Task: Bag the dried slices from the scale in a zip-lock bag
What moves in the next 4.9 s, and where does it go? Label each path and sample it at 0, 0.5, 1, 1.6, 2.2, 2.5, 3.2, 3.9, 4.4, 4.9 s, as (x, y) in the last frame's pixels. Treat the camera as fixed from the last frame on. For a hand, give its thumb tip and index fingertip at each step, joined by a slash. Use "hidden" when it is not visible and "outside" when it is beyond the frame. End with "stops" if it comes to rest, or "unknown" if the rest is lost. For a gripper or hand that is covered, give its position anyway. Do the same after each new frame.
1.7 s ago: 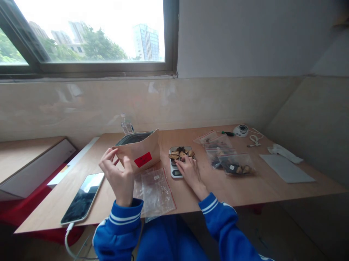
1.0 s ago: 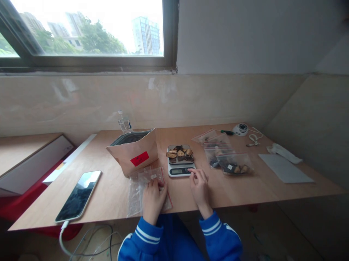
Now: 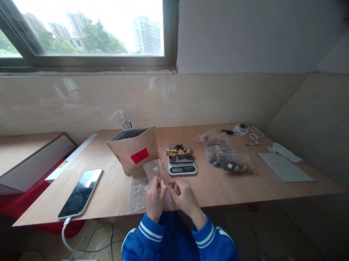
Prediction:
clear zip-lock bag: (158, 180) (169, 166) (157, 163) (153, 164) (146, 160) (142, 159) (147, 162) (148, 165) (145, 166) (143, 168)
bunch of dried slices: (181, 153) (181, 153) (181, 153) (177, 152) (176, 153) (173, 151) (174, 152) (176, 151) (169, 158) (164, 170)
left hand: (161, 181)/(162, 187) (170, 172)/(164, 176) (160, 174)/(158, 177) (162, 173)/(158, 168) (166, 173)/(161, 164) (163, 173)/(159, 167) (160, 172)/(157, 165) (160, 171)/(158, 165) (161, 172)/(158, 168) (160, 171)/(158, 170)
right hand: (169, 186)/(169, 186) (188, 170)/(187, 177) (186, 155)/(187, 146) (191, 152)/(189, 150) (172, 164)/(170, 159) (167, 163)/(161, 157) (173, 157)/(175, 151) (183, 151)/(179, 148) (163, 158)/(158, 153) (169, 147)/(164, 144)

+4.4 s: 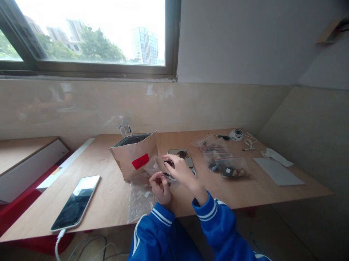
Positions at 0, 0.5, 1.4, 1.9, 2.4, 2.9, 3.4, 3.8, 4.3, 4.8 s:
clear zip-lock bag: (161, 170) (160, 173) (163, 172) (163, 173) (163, 174) (163, 174) (163, 174) (163, 176) (167, 176) (185, 180)
bunch of dried slices: (172, 163) (165, 175) (181, 154) (170, 147) (167, 175) (168, 183) (169, 181) (169, 184) (170, 184) (192, 186)
right hand: (165, 163)/(160, 159) (170, 152)/(165, 150) (182, 153)/(183, 154) (171, 146)/(168, 152) (165, 160)/(162, 158) (179, 156)/(177, 155) (164, 154)/(162, 157) (168, 139)/(160, 147) (170, 178)/(176, 164) (202, 173)/(198, 170)

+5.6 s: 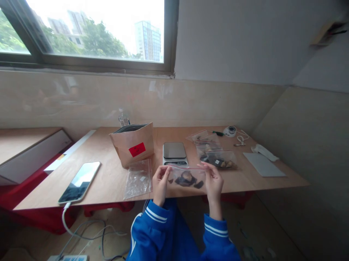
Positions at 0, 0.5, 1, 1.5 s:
left hand: (171, 169)/(172, 170) (172, 170)/(172, 170) (167, 171)/(168, 169) (160, 170)/(161, 170)
right hand: (205, 166)/(201, 163) (193, 168)/(189, 168) (203, 169)/(201, 165) (197, 170)/(196, 170)

